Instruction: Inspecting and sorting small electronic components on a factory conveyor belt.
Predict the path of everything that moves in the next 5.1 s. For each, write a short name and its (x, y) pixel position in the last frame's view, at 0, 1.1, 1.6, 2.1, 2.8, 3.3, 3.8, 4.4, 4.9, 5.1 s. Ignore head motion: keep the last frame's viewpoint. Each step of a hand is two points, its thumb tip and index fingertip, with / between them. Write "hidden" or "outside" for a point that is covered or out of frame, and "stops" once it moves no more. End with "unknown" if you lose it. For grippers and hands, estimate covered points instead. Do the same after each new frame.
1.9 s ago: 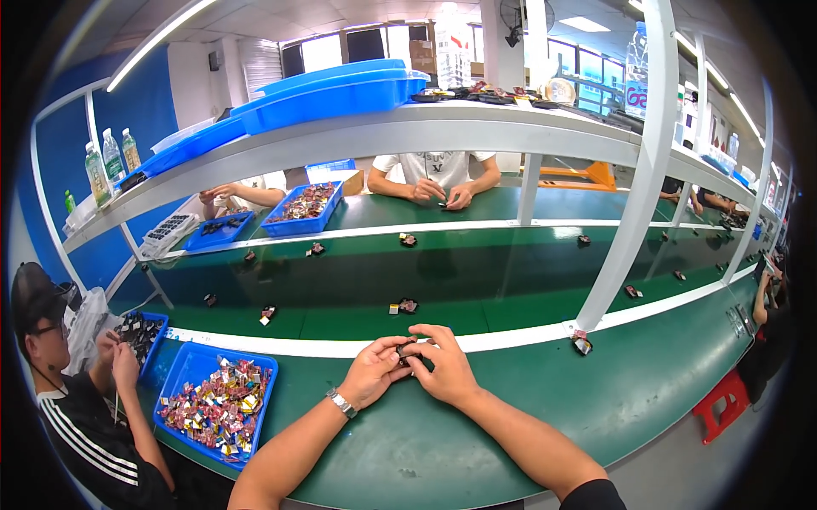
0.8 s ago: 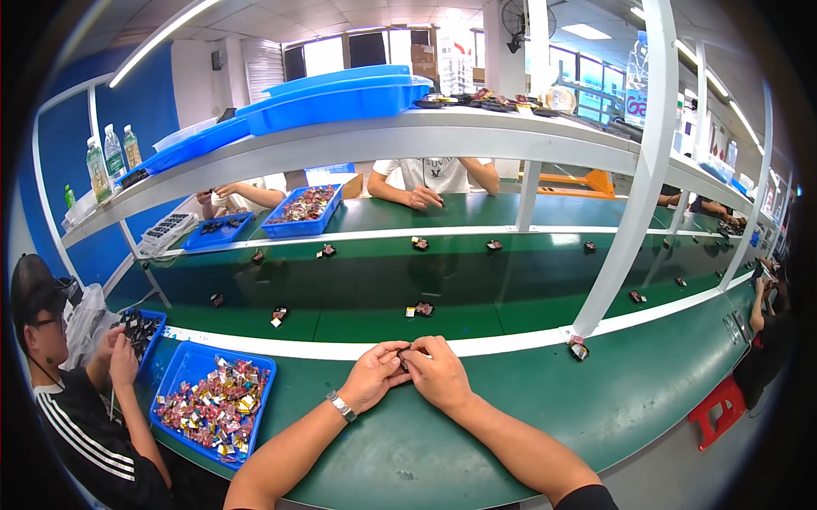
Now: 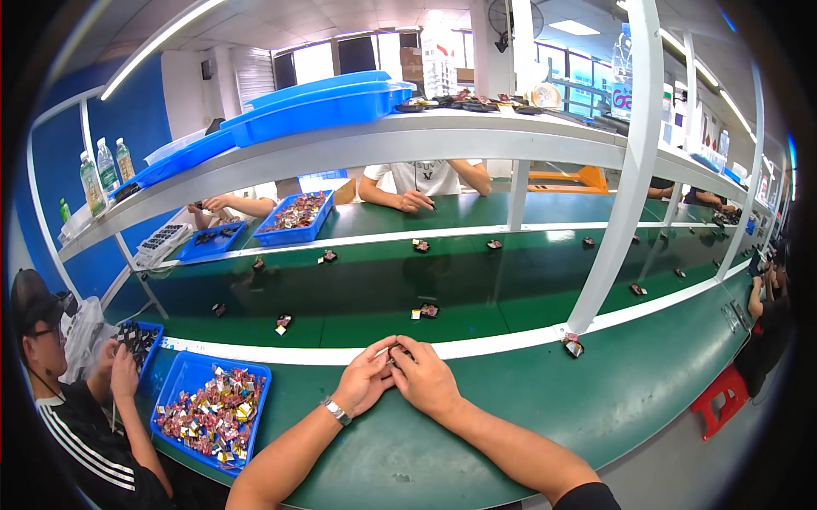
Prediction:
small black component with red circuit board: (393, 358) (504, 311) stops
small black component with red circuit board: (429, 310) (398, 375) (402, 367) (405, 364) (405, 365) (404, 364) (402, 362) (398, 364) stops
left hand: (386, 356)/(395, 338) (392, 359)/(409, 360) (394, 366)/(406, 355) (399, 372)/(406, 353) (396, 368)/(404, 354) (392, 364)/(402, 353) (390, 362)/(396, 350) (384, 364)/(391, 352) stops
right hand: (396, 369)/(398, 354) (411, 386)/(398, 341) (412, 379)/(412, 369) (411, 375)/(409, 372) (405, 375)/(403, 368) (404, 372)/(401, 365) (399, 374)/(393, 364) stops

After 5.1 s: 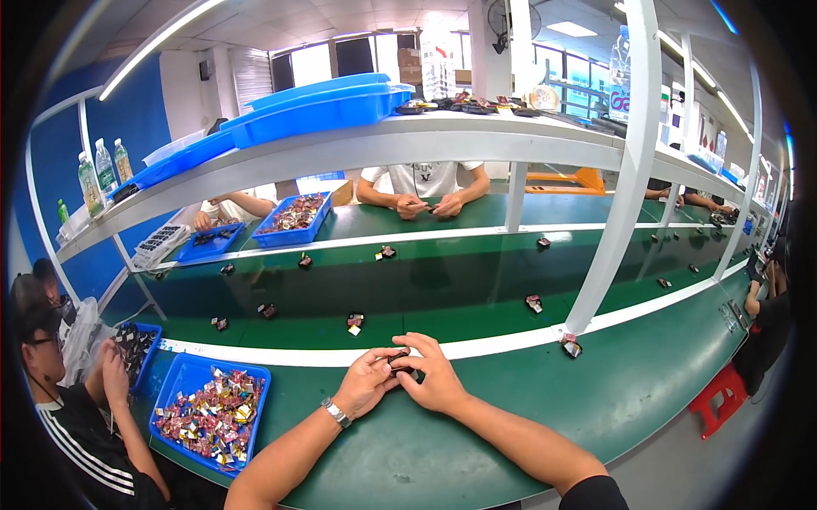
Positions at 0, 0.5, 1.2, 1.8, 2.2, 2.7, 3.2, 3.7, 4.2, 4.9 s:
small black component with red circuit board: (402, 363) (387, 366) (388, 371) (389, 372) (390, 374) (384, 373) (379, 367) (442, 314) (509, 306) (509, 306)
small black component with red circuit board: (355, 320) (355, 320) (355, 320) (355, 320) (355, 320) (355, 320) (355, 320) (355, 320) (349, 331) (346, 374)
right hand: (403, 373)/(396, 364) (408, 368)/(404, 362) (407, 371)/(405, 365) (406, 369)/(404, 362) (411, 373)/(402, 366) (405, 372)/(399, 361) (398, 373)/(395, 360) (454, 312)/(464, 298) (417, 327)/(429, 313) (409, 377)/(406, 365)

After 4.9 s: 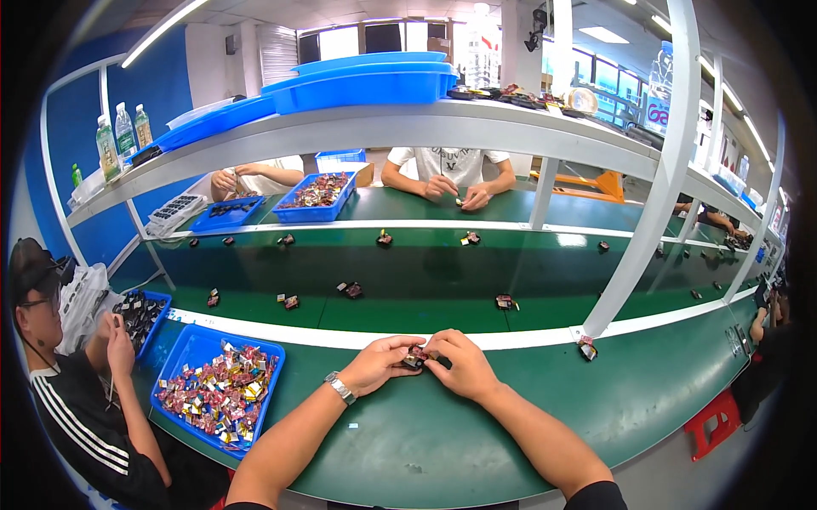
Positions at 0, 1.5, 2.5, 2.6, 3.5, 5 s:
small black component with red circuit board: (416, 357) (436, 354) (450, 352) (451, 350) (475, 348) (444, 351)
left hand: (407, 348)/(422, 341) (419, 362)/(426, 342) (413, 348)/(421, 340) (413, 347)/(420, 339) (414, 347)/(420, 337) (420, 345)/(425, 338)

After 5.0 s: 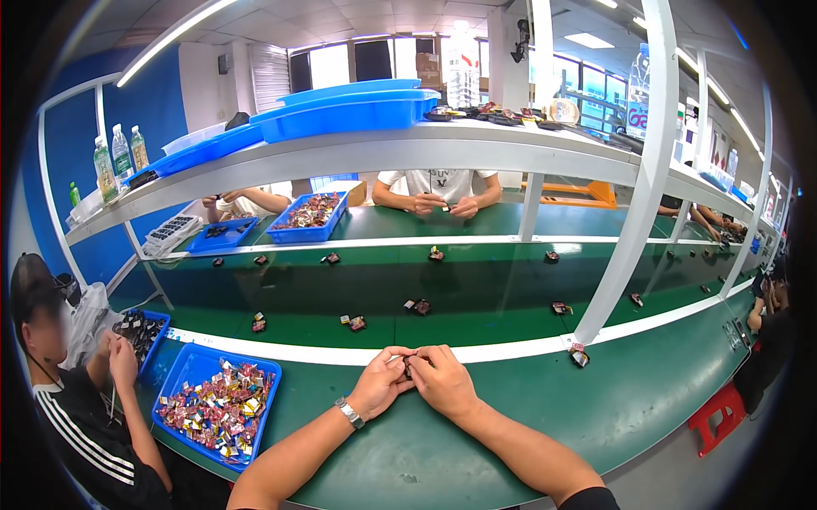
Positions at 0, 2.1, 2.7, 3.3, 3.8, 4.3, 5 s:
small black component with red circuit board: (408, 366) (551, 312) stops
small black component with red circuit board: (420, 307) (410, 379) (421, 370) (426, 370) stops
left hand: (404, 361)/(410, 353) (411, 365)/(426, 363) (413, 370)/(422, 359) stops
right hand: (415, 369)/(414, 361) (432, 386)/(423, 357) (427, 382)/(425, 376) (425, 379)/(424, 374) (422, 378)/(419, 371) stops

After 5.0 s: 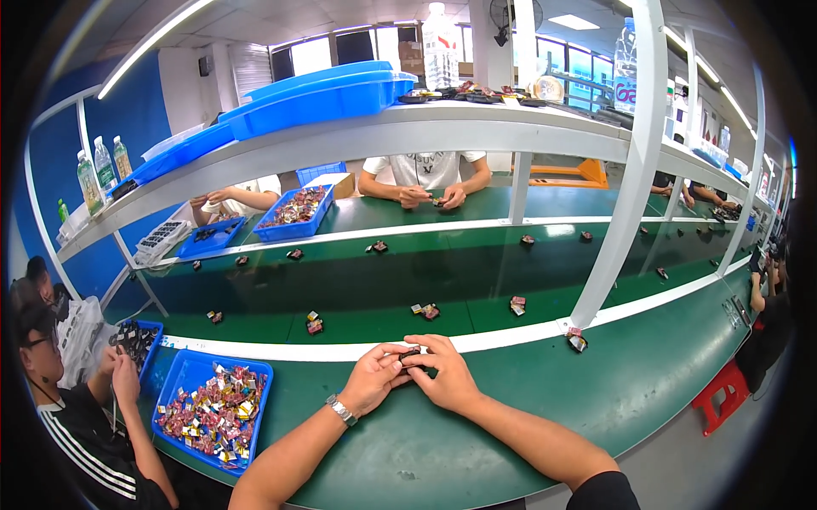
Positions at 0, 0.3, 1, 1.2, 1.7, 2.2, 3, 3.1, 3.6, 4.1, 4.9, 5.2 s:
small black component with red circuit board: (411, 360) (406, 359) (402, 360) (402, 360) (403, 362) (408, 364) (412, 321) stops
small black component with red circuit board: (429, 311) (429, 311) (429, 311) (429, 311) (429, 311) (429, 311) (429, 311) (461, 308) (385, 366) (384, 368) (396, 364) (397, 365)
right hand: (412, 370)/(406, 362) (411, 373)/(403, 363) (414, 366)/(412, 359) (412, 366)/(411, 358) (413, 365)/(412, 359) (411, 365)/(409, 351) (476, 310)/(491, 292) (480, 311)/(495, 294) (417, 366)/(414, 338) (413, 373)/(410, 362) stops

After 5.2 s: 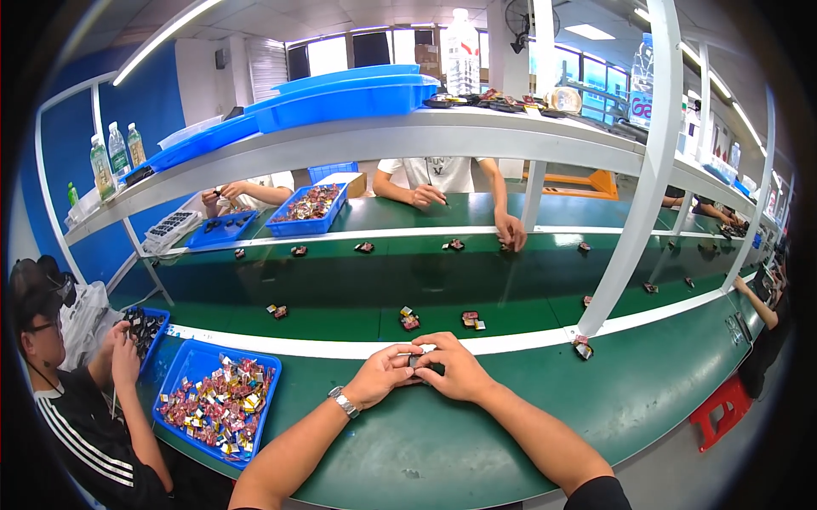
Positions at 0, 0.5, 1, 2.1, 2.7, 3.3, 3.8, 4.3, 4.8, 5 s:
small black component with red circuit board: (416, 362) (417, 362) (422, 360) (428, 356) (421, 351) (417, 356) (417, 354) (410, 356) (394, 360) (418, 353)

